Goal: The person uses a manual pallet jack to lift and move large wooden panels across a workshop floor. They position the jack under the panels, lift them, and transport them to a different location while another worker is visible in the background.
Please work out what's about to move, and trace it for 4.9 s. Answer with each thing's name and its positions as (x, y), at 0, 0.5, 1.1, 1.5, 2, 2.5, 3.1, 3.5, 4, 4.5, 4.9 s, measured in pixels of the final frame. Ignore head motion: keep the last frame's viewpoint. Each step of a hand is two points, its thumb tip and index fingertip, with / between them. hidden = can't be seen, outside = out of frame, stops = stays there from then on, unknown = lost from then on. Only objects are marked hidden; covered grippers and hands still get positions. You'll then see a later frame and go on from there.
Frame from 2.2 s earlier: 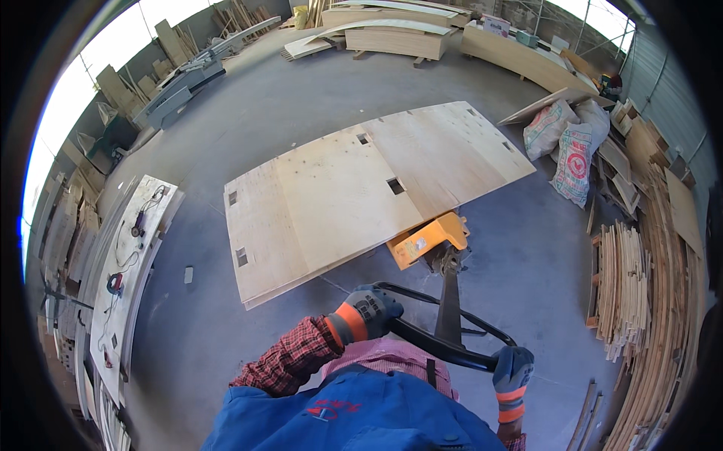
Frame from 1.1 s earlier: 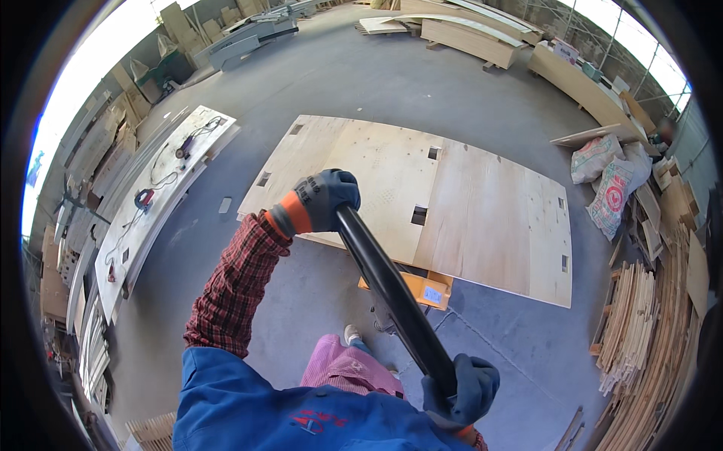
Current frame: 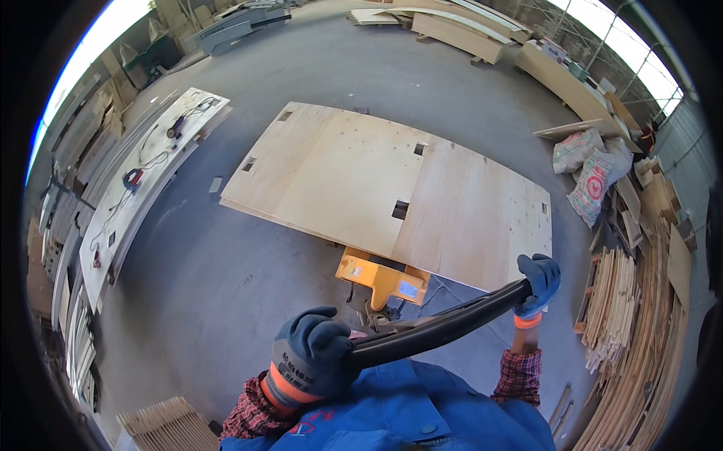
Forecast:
yellow pallet jack: (382, 282) (383, 287) (395, 211) (349, 158) (350, 107) (330, 86) (366, 58) (365, 63) (350, 59) (321, 68) (295, 89)
stack of plywood panels with square cutouts: (393, 192) (400, 200) (425, 143) (382, 97) (374, 67) (363, 54) (386, 34) (385, 37) (358, 33) (334, 38) (306, 53)
left hand: (355, 352)/(347, 347) (345, 341)/(339, 334) (332, 248)/(322, 236) (293, 144)/(288, 127) (333, 110)/(329, 98) (349, 74)/(344, 72) (326, 65)/(327, 57) (330, 58)/(331, 52) (327, 60)/(331, 54) (281, 84)/(289, 77) (238, 128)/(244, 124)
right hand: (529, 296)/(522, 261) (523, 259)/(509, 235) (504, 189)/(496, 188) (478, 182)/(462, 185) (491, 123)/(475, 130) (481, 102)/(471, 110) (445, 93)/(433, 103) (412, 90)/(410, 96) (420, 77)/(407, 97) (335, 113)/(326, 128) (274, 167)/(271, 181)

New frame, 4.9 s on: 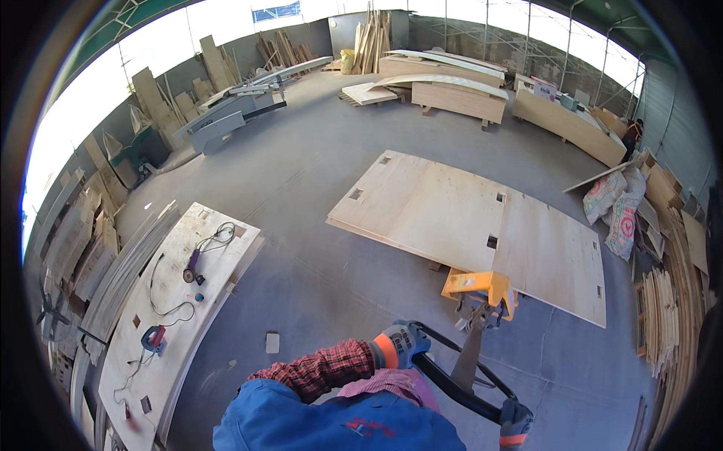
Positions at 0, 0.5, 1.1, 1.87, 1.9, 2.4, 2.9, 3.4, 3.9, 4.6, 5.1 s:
yellow pallet jack: (483, 289) (459, 330) (396, 414) outside outside outside outside (434, 445) (510, 382) (532, 306) (503, 260)
stack of plywood panels with square cutouts: (477, 225) (465, 249) (429, 305) (422, 367) (424, 369) (426, 373) (426, 348) (447, 332) (478, 301) (483, 242) (468, 219)
left hand: (413, 354)/(418, 347) (383, 417)/(391, 408) outside outside outside outside outside (519, 436)/(525, 424) (598, 410)/(595, 397) (611, 337)/(610, 320) (563, 265)/(559, 249)
right hand: (510, 401)/(507, 412) outside outside outside outside outside outside unknown

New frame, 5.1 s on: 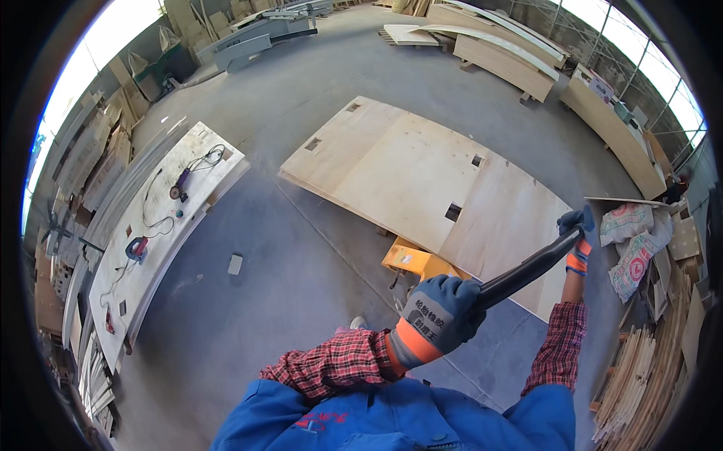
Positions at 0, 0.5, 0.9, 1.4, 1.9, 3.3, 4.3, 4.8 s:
yellow pallet jack: (423, 265) (405, 218) (392, 175) (411, 147) (390, 183) (427, 181) (444, 305) (403, 417)
stack of plywood panels with square cutouts: (438, 194) (420, 150) (424, 123) (466, 176) stops
left hand: (475, 314)/(475, 294) (457, 239)/(455, 220) (423, 183)/(426, 164) (396, 154)/(399, 128) (404, 133)/(398, 121) (398, 130)/(394, 118) (338, 409)/(321, 384) outside/(266, 439)
right hand: (589, 209)/(570, 220) (583, 192)/(568, 192) (561, 167)/(547, 181) (488, 183)/(482, 192) (482, 160)/(477, 166) (495, 165)/(486, 135) (398, 403)/(411, 401) outside

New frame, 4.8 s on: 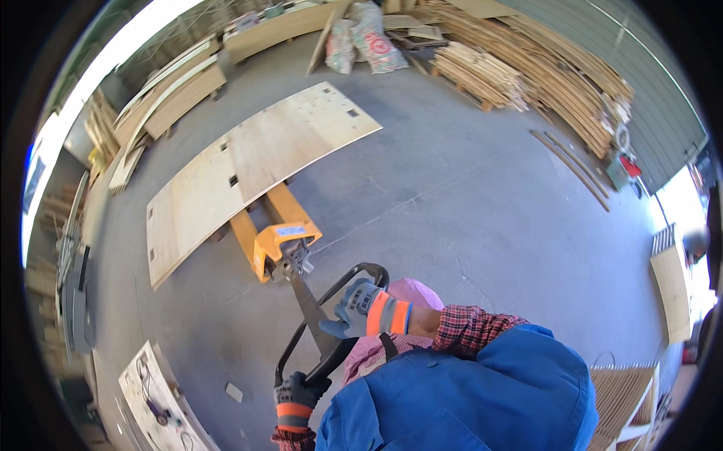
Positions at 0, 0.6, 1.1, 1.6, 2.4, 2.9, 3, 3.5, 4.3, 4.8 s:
yellow pallet jack: (280, 240) (410, 291) (555, 278) (614, 209) (594, 176) (593, 164) stops
left hand: (329, 382)/(309, 384) (416, 400)/(412, 394) (590, 276)/(584, 267) (633, 193)/(621, 184) (630, 129)/(611, 124) (609, 196)/(604, 197) (581, 222)/(575, 226) (521, 327)/(514, 334) (478, 290)/(476, 296) (391, 223)/(393, 225)
right hand: (331, 324)/(352, 316) (526, 313)/(525, 309) (596, 314)/(591, 315) (619, 292)/(613, 295) (627, 232)/(622, 239) (626, 219)/(623, 224) (619, 223)/(616, 228) (597, 231)/(595, 240) (536, 217)/(540, 225) (466, 164)/(469, 174)

